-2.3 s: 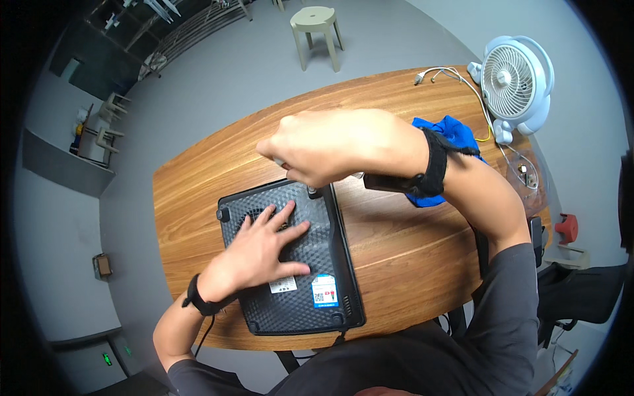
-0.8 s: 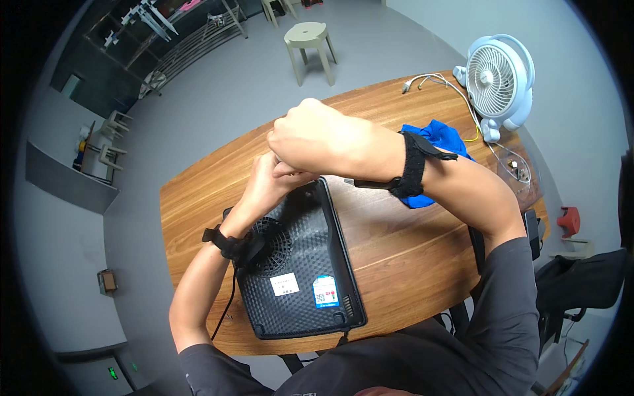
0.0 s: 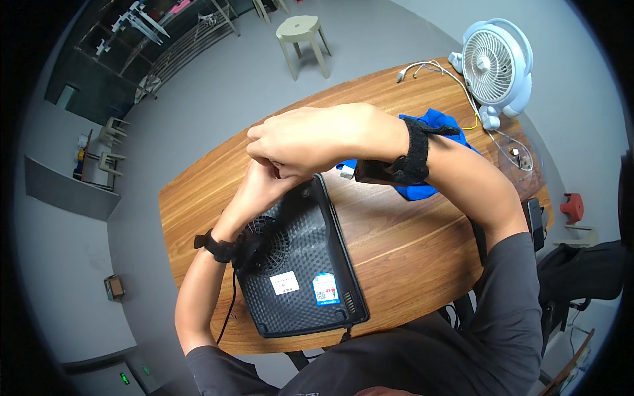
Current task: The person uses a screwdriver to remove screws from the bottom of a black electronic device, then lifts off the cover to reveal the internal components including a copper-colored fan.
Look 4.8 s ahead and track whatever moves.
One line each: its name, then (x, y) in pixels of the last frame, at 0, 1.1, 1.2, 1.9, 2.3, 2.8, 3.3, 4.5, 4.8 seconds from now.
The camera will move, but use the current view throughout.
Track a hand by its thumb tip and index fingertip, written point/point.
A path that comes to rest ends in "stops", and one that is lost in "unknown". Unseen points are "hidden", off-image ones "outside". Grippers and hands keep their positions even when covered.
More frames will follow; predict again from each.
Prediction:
red and silver screwdriver: (276, 169) (276, 169) (276, 169) (277, 157) (286, 159) (287, 155) (284, 155) (282, 150) (230, 163)
left hand: (309, 173)/(297, 153) (303, 177)/(297, 163) (302, 175)/(296, 161) (298, 173)/(293, 162) (302, 176)/(293, 166) (297, 170)/(293, 163) (300, 172)/(295, 165) (277, 172)/(274, 159) (225, 206)/(223, 197)
right hand: (285, 169)/(277, 157) (291, 173)/(279, 162) (289, 172)/(277, 162) (291, 166)/(279, 152) (291, 169)/(280, 155) (291, 158)/(278, 146) (289, 162)/(277, 144) (275, 160)/(278, 135) (222, 176)/(227, 149)

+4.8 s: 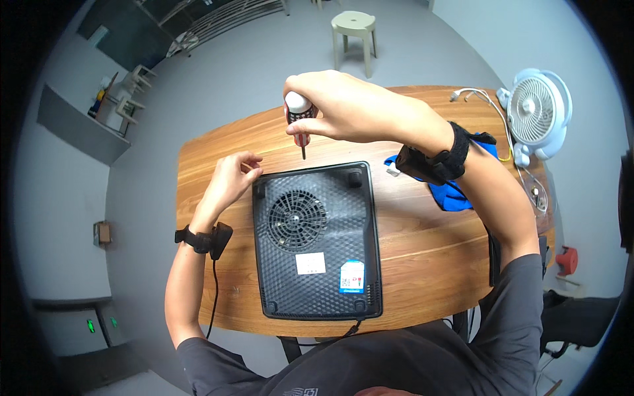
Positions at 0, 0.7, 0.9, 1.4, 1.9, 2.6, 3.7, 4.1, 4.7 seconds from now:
red and silver screwdriver: (300, 123) (234, 154) (234, 158) (231, 163) (231, 162) (242, 170) (250, 165) (244, 165) (232, 153)
left hand: (262, 170)/(260, 160) (266, 205)/(260, 188) (268, 206)/(261, 189) (268, 206)/(262, 189) (242, 175)/(245, 162) (253, 179)/(245, 168) (253, 177)/(249, 166) (255, 177)/(244, 166) (249, 175)/(247, 164)
right hand: (290, 133)/(300, 109) (232, 160)/(232, 135) (231, 165)/(236, 141) (229, 170)/(234, 146) (233, 170)/(231, 150) (235, 181)/(227, 165) (248, 176)/(242, 153) (238, 178)/(238, 153) (234, 161)/(238, 140)

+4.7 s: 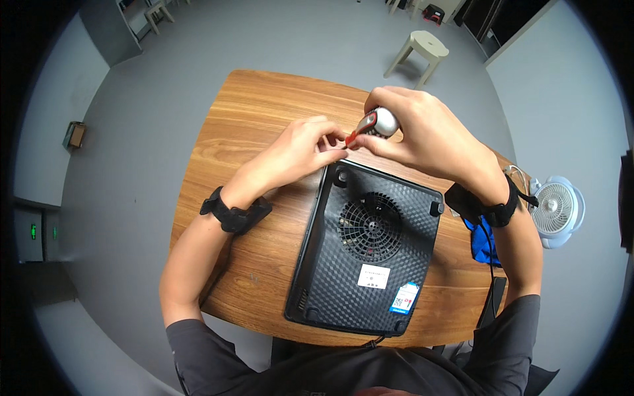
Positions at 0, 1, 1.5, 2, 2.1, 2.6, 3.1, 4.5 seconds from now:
red and silver screwdriver: (365, 127) (452, 154) (456, 151) (491, 168) (494, 174) (501, 187) (489, 195) (479, 197)
left hand: (343, 154)/(341, 140) (337, 177)/(332, 160) (338, 177)/(335, 163) (336, 172)/(332, 155) (341, 163)/(334, 147) (367, 148)/(331, 146) (363, 159)/(336, 157) (353, 154)/(333, 159)
right hand: (368, 138)/(378, 116) (453, 144)/(458, 148) (456, 141)/(462, 147) (492, 159)/(493, 163) (497, 164)/(497, 168) (503, 180)/(501, 182) (484, 195)/(491, 190) (477, 204)/(481, 190)

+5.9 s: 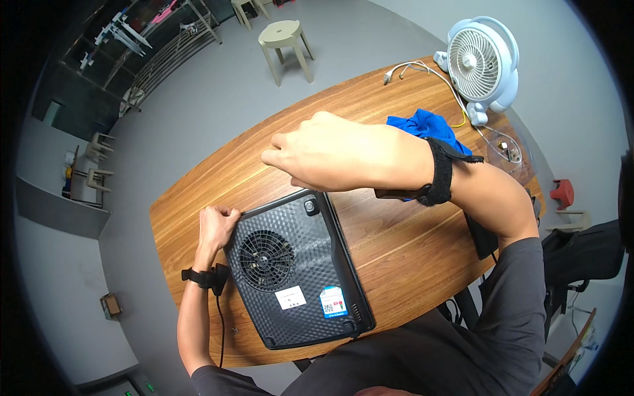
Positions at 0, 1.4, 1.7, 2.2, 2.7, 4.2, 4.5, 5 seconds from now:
red and silver screwdriver: hidden (319, 145) (311, 146) (274, 172) (210, 220) (203, 292) (257, 262) (333, 221)
left hand: (235, 211)/(227, 224) (231, 207)/(224, 220) (235, 206)/(226, 217) (234, 203)/(231, 213) (241, 208)/(240, 206) (221, 302)/(220, 298) (229, 309)/(228, 306) (228, 301)/(223, 298)
right hand: (294, 180)/(289, 157) (302, 137)/(316, 123) (301, 130)/(313, 114) (283, 136)/(293, 120) (232, 166)/(244, 150) (214, 228)/(221, 209) (274, 187)/(278, 174) (351, 161)/(349, 152)

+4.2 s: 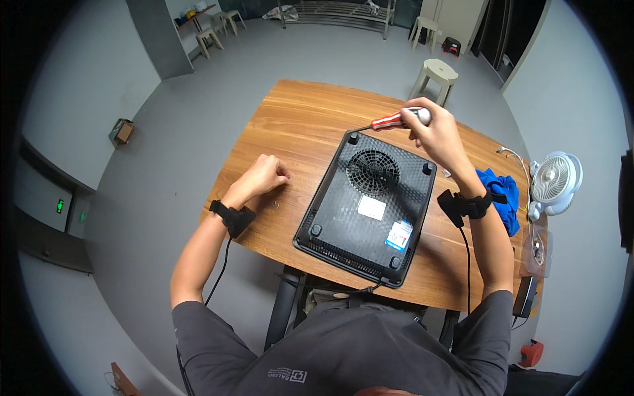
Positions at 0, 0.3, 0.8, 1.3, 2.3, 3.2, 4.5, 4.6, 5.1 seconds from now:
red and silver screwdriver: (392, 122) (432, 143) (462, 170) (470, 191) (450, 210) stops
left hand: (286, 179)/(286, 176) (279, 192)/(280, 189) (294, 182)/(289, 178) (345, 194)/(327, 175) (341, 197)/(331, 167) (339, 198)/(330, 166) (340, 106)/(334, 112) (340, 106)/(335, 113) (342, 108)/(344, 109)
right hand: (401, 113)/(404, 112) (444, 130)/(442, 130) (475, 160)/(471, 158) (475, 181)/(479, 184) (446, 196)/(465, 190) (420, 152)/(430, 154) (420, 138)/(430, 129) stops

